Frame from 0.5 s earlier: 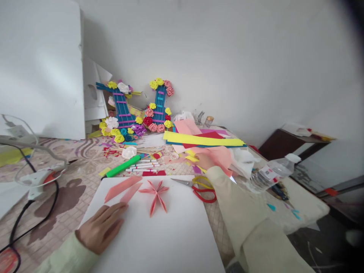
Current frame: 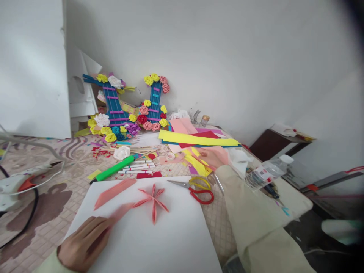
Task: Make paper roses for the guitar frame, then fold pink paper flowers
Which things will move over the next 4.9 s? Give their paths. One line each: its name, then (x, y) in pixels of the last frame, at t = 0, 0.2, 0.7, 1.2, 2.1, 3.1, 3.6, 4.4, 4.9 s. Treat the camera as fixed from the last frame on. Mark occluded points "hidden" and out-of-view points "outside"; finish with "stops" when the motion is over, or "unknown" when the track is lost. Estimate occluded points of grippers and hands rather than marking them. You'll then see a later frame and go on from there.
small pale pink paper scrap: hidden hidden hidden (169, 157) (164, 148) (173, 157) (175, 152) (178, 144) (174, 153)

